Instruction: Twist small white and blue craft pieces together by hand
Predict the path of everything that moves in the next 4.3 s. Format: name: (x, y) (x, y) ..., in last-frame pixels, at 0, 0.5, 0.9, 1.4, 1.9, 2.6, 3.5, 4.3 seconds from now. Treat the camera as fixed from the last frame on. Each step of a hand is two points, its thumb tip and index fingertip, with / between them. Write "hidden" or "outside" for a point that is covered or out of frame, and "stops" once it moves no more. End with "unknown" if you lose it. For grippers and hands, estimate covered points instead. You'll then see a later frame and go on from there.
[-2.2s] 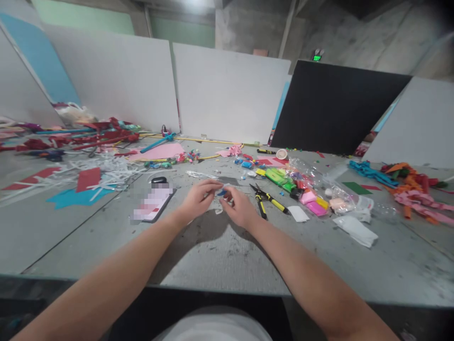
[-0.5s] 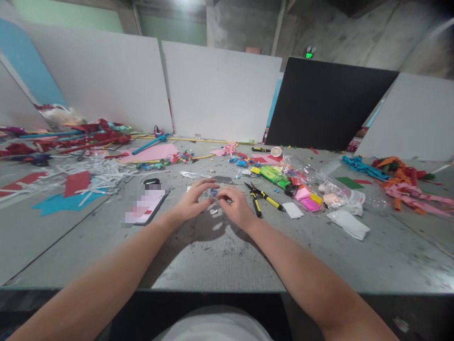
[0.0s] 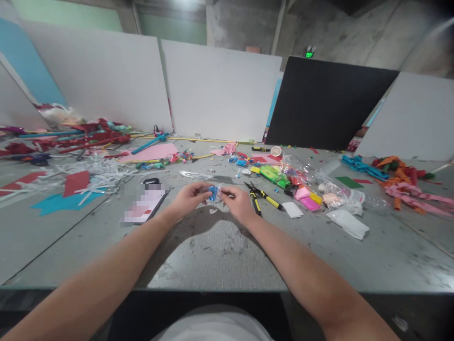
small clear bag with blue contents: (214, 193) (213, 197) (214, 200) (194, 183) (190, 187) (185, 192) stops
small white craft piece: (213, 210) (213, 210) (213, 210) (213, 210) (213, 210) (216, 210) (213, 200) (213, 197)
left hand: (213, 191)/(214, 188) (212, 195)/(211, 194) (212, 195)/(211, 196) (195, 179)/(192, 180) (188, 177)/(183, 176) (215, 211)/(212, 209) (212, 197)/(209, 198) (214, 194)/(212, 197)
right hand: (216, 192)/(217, 190) (212, 197)/(216, 198) (211, 199)/(216, 202) (227, 183)/(228, 184) (213, 199)/(215, 199) (212, 199)/(216, 199) (213, 203)/(215, 204) (214, 202)/(211, 207)

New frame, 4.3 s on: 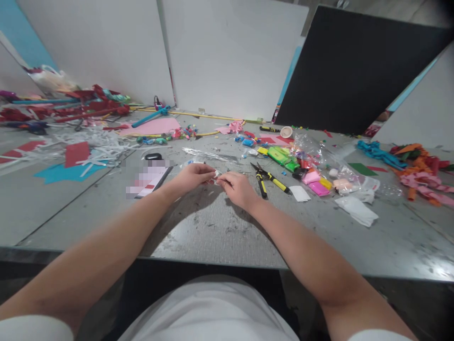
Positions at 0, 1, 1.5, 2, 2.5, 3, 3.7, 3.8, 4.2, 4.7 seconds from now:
right hand: (217, 180)/(213, 185) (217, 179)/(214, 177) (215, 183)/(214, 174) (217, 179)/(217, 175) stops

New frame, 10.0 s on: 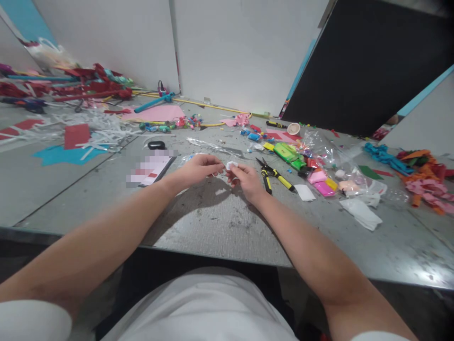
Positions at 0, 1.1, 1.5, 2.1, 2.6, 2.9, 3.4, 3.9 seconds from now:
small white craft piece: (231, 166) (222, 176) (226, 182) (226, 182) stops
left hand: (226, 165)/(222, 170) (227, 169)/(223, 176) (227, 178)/(223, 180) stops
right hand: (226, 164)/(226, 174) (221, 165)/(224, 182) (219, 171)/(226, 184) (220, 173)/(224, 180) (221, 173)/(224, 176) stops

